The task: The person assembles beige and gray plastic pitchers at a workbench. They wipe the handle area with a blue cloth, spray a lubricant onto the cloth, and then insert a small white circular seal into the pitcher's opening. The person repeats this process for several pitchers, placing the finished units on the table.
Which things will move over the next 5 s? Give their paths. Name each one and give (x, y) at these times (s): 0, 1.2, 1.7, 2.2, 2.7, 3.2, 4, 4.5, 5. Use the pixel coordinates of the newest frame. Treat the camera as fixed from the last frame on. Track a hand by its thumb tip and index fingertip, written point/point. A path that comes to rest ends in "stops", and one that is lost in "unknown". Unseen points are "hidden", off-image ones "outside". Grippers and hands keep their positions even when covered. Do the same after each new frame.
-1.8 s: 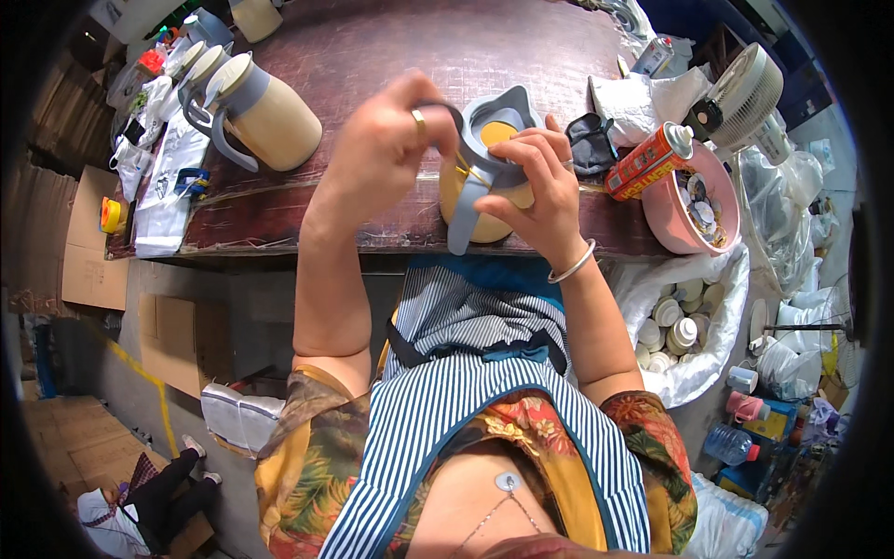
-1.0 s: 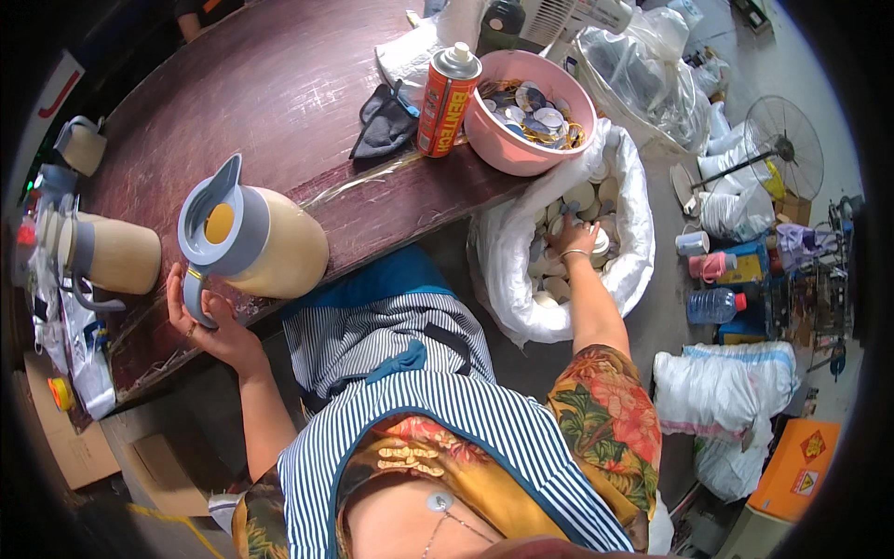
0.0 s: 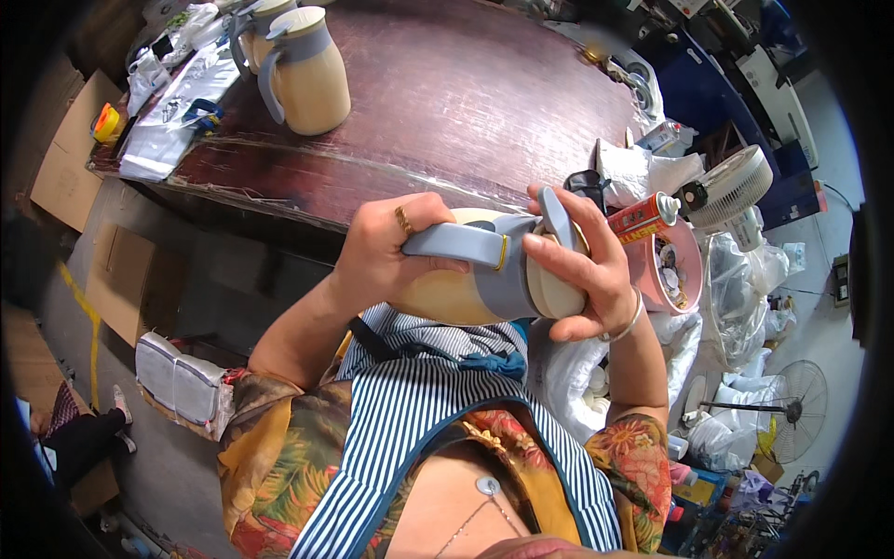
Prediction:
beige pitcher with gray handle: (468, 268) (408, 212) (251, 152) (240, 95) stops
round cream lid with gray lever: (556, 268) (509, 186) (217, 110) (222, 47) stops
left hand: (467, 270)/(455, 236) (468, 239)/(434, 209) (227, 160)/(214, 175) (336, 223)/(327, 229) (379, 231)/(371, 223) (322, 267)/(308, 261) (330, 376)/(332, 384) (338, 355)/(336, 364) (321, 195)/(321, 181)
right hand: (559, 343)/(530, 238) (493, 183)/(492, 127) (486, 195)/(477, 163) (488, 226)/(494, 194) (499, 218)/(503, 201) (504, 225)/(508, 207) (516, 286)/(515, 291) (526, 301)/(527, 304) (525, 278)/(516, 281)

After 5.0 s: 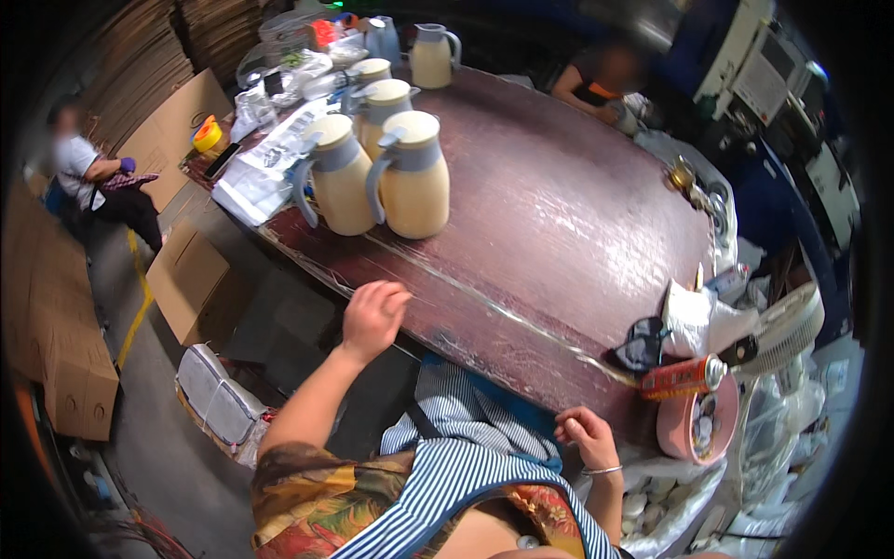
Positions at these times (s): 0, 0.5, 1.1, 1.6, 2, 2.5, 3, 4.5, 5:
beige pitcher with gray handle: (432, 57) (432, 57) (432, 57) (490, 108) (577, 266) (593, 377) (553, 390) (581, 345) (582, 340)
round tag with yellow elastic loop: hidden hidden hidden hidden hidden hidden hidden (725, 405) (584, 445)
left hand: (403, 308)/(406, 295) (389, 302)/(407, 276) (382, 319)/(395, 299) (379, 317)/(393, 299) (391, 267)/(403, 252) (559, 374)/(574, 345) (509, 354)/(500, 356) (551, 379)/(544, 368) (566, 457)/(570, 438)
right hand: (568, 421)/(560, 421) (506, 158)/(504, 143) (448, 51)/(470, 40) (522, 145)/(525, 141) (576, 310)/(572, 302) (629, 334)/(611, 339) (726, 417)/(728, 418) (731, 410)/(733, 404) (591, 451)/(597, 440)

